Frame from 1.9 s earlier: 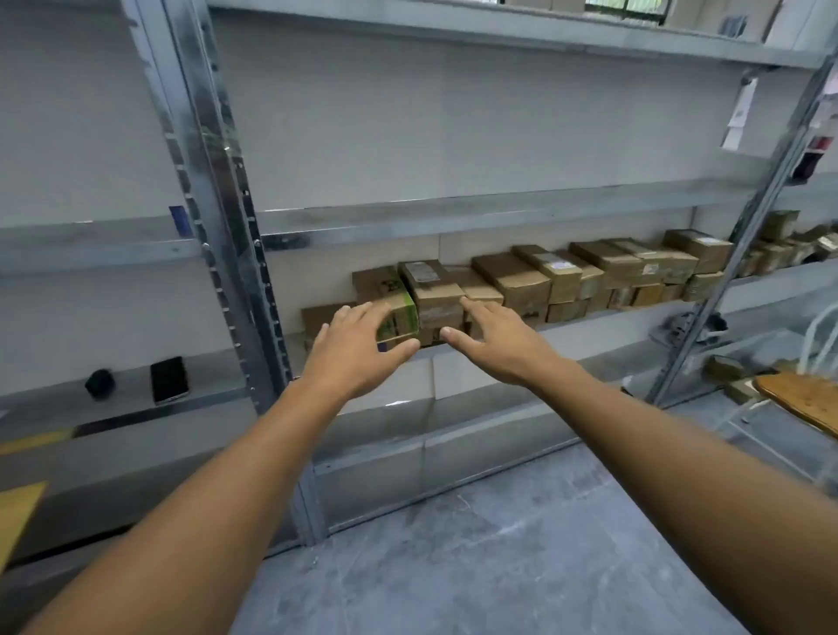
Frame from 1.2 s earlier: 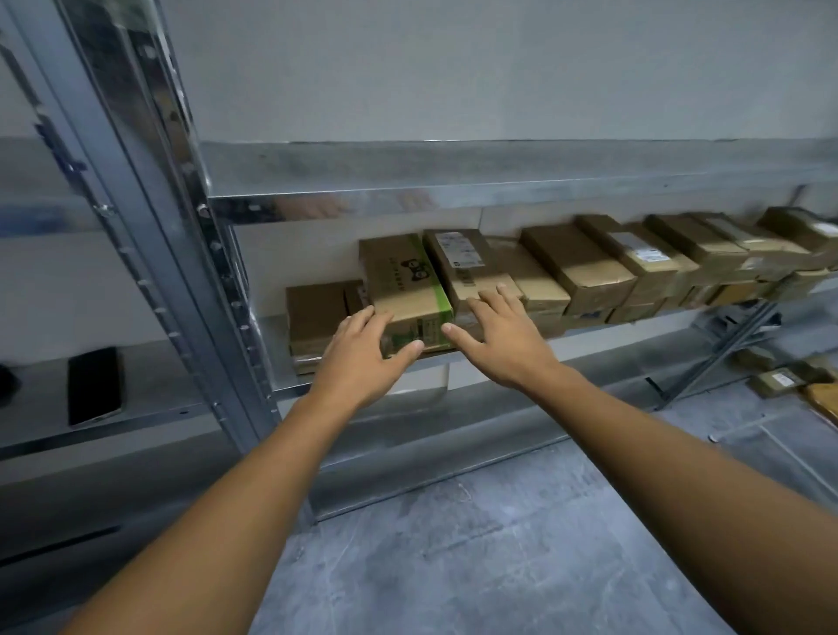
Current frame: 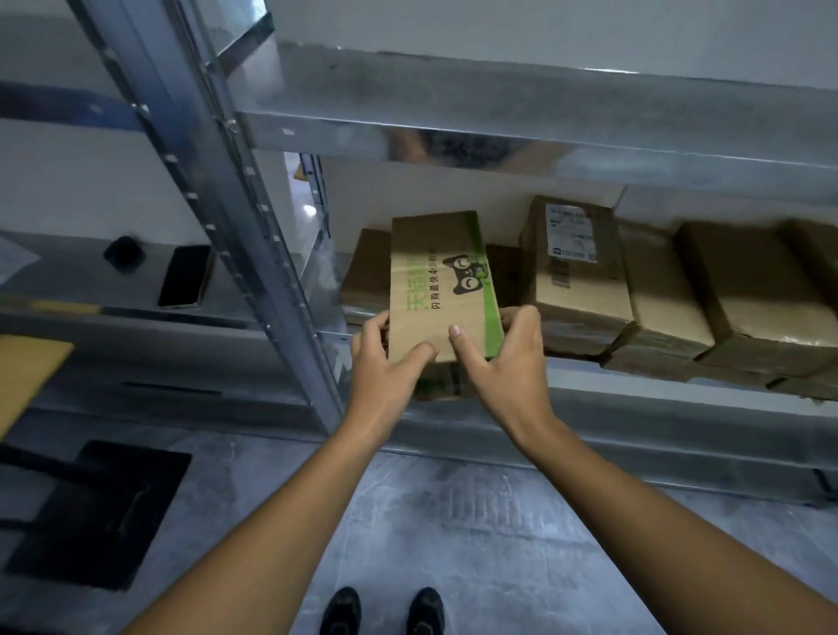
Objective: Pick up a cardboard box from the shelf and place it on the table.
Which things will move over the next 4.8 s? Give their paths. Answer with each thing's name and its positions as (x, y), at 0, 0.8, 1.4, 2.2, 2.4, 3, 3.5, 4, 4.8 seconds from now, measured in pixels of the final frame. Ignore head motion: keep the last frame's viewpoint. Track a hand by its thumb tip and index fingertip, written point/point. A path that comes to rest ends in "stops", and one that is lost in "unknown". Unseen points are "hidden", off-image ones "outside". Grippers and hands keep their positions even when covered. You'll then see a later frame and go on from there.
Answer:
cardboard box with green stripe and cat logo: (441, 291) (84, 471) outside outside outside outside outside stops
left hand: (434, 343)/(402, 313) (33, 573)/outside outside unknown
right hand: (455, 331)/(496, 327) (100, 544)/(143, 462) outside outside outside outside outside outside (403, 483)/(468, 446)

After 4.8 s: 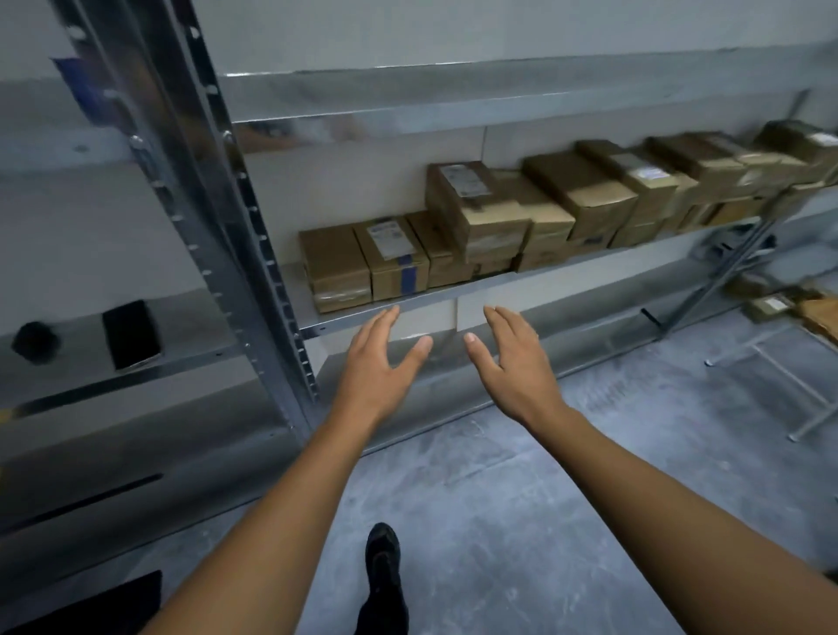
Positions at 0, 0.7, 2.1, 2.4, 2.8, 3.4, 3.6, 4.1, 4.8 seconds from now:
cardboard box with white label and printed barcode: (475, 207) (475, 207) (388, 288) (291, 387) outside hidden hidden hidden hidden
left hand: (426, 335)/(396, 301) (484, 216)/(462, 202) (415, 311)/(377, 307) (318, 429)/(268, 430) outside unknown
right hand: (469, 332)/(488, 305) (515, 222)/(536, 217) (430, 304)/(430, 257) (338, 410)/(330, 344) outside unknown

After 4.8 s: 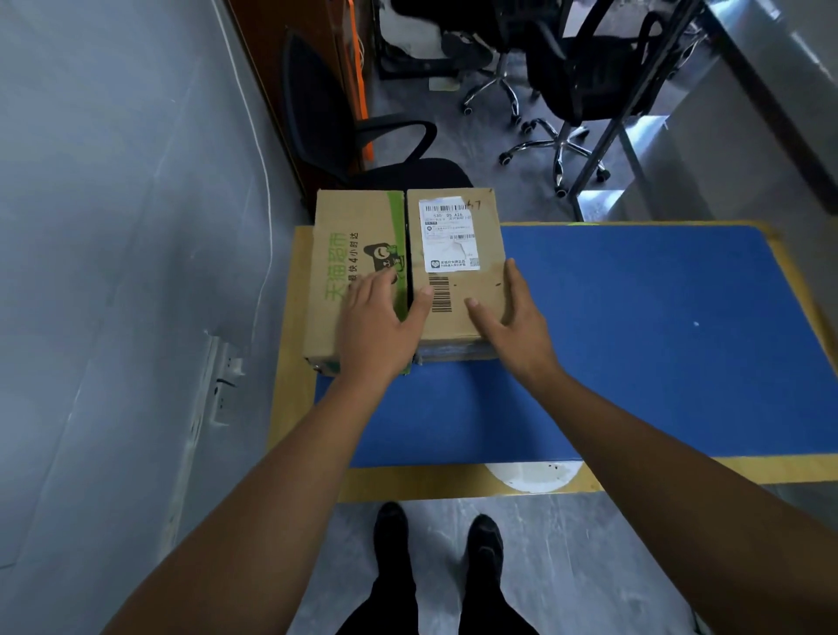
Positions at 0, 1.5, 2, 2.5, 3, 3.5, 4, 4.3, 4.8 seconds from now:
left hand: (425, 285)/(390, 270) outside unknown
right hand: (470, 298)/(513, 258) outside unknown

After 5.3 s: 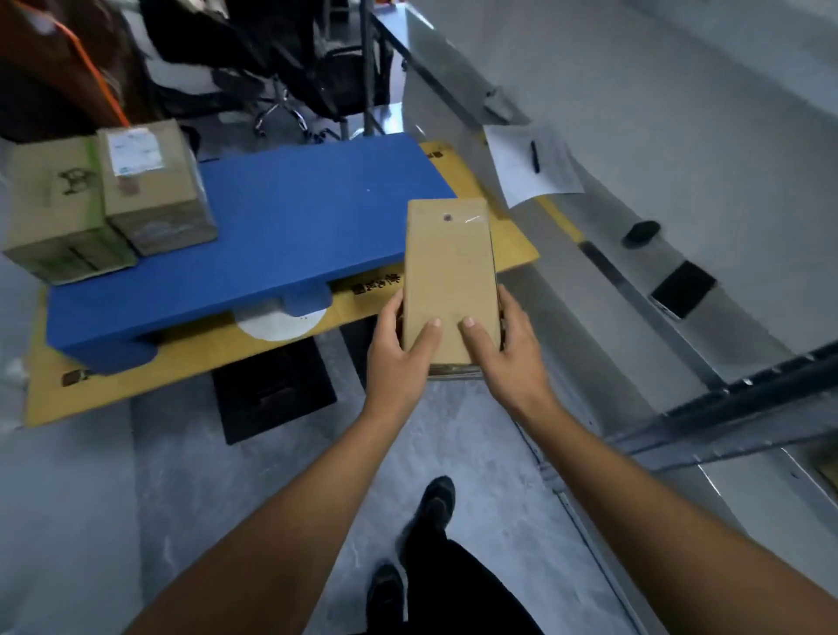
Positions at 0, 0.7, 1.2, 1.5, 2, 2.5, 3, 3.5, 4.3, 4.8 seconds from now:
small plain cardboard box with dark dot: (450, 284) (281, 185) (248, 176) (236, 176) stops
left hand: (436, 319)/(406, 288) (257, 193)/(230, 184) (179, 135)/(164, 136) (193, 151)/(176, 150) (205, 143)/(182, 138) (398, 216)/(392, 194) (675, 416)/(670, 369) outside outside outside
right hand: (467, 318)/(482, 281) (299, 189)/(314, 171) (262, 176)/(282, 158) (245, 177)/(266, 161) (250, 164)/(279, 157) (432, 216)/(462, 211) (741, 461)/(786, 464) outside outside outside

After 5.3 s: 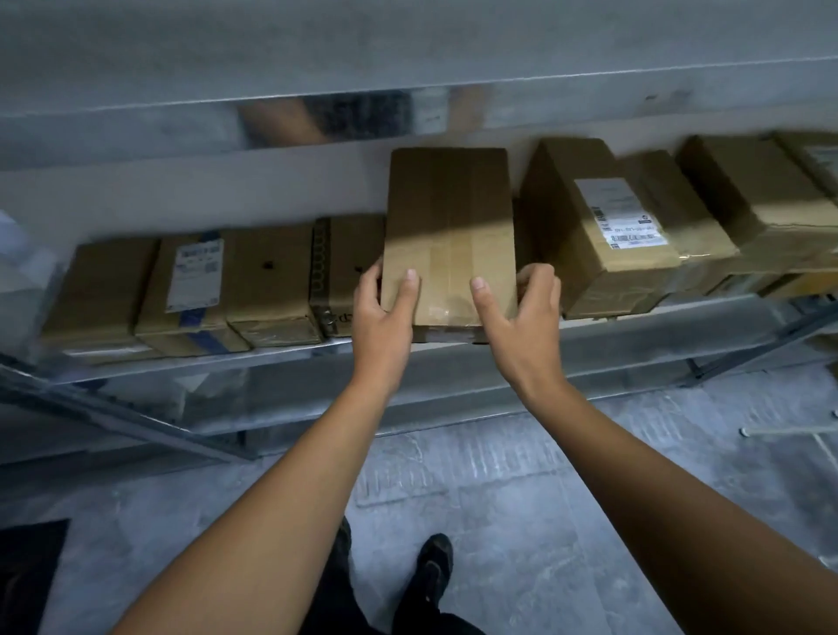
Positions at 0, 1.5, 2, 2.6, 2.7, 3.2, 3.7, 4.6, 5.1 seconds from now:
wide taped plain cardboard box: (449, 241) outside outside outside outside outside outside stops
left hand: (414, 271)/(395, 258) outside outside unknown
right hand: (477, 283)/(510, 286) outside outside outside outside outside outside (75, 486)/(166, 441) (353, 374)/(422, 358)

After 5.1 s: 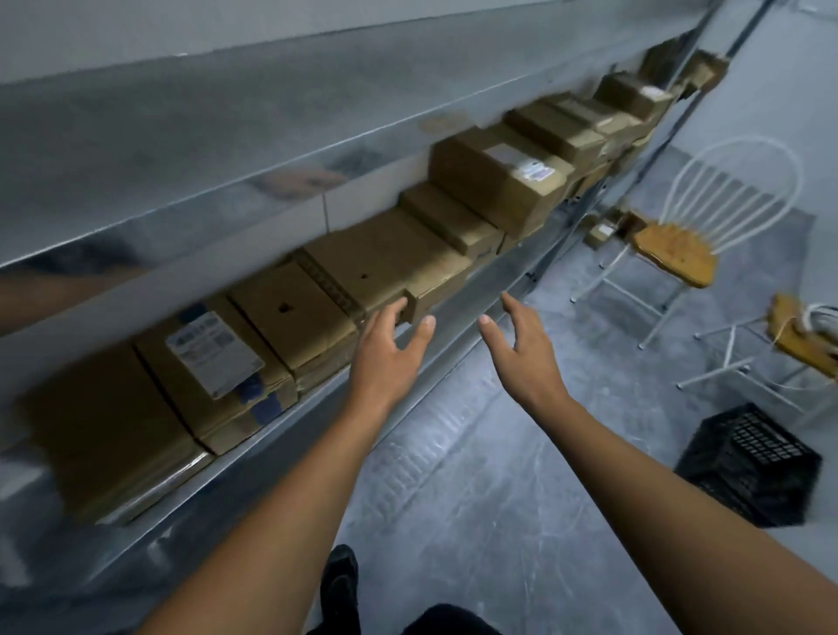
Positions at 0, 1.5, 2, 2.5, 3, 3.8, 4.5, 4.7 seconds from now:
narrow cardboard box with white shipping label: (500, 178) (513, 164) (537, 176) (519, 255) outside hidden hidden hidden
left hand: (430, 315)/(410, 297) (533, 174)/(490, 184) (552, 182)/(509, 188) (567, 275)/(505, 288) outside unknown
right hand: (482, 315)/(501, 289) (569, 164)/(556, 159) (583, 162)/(543, 173) (569, 256)/(518, 236) (518, 620)/(417, 564) unknown

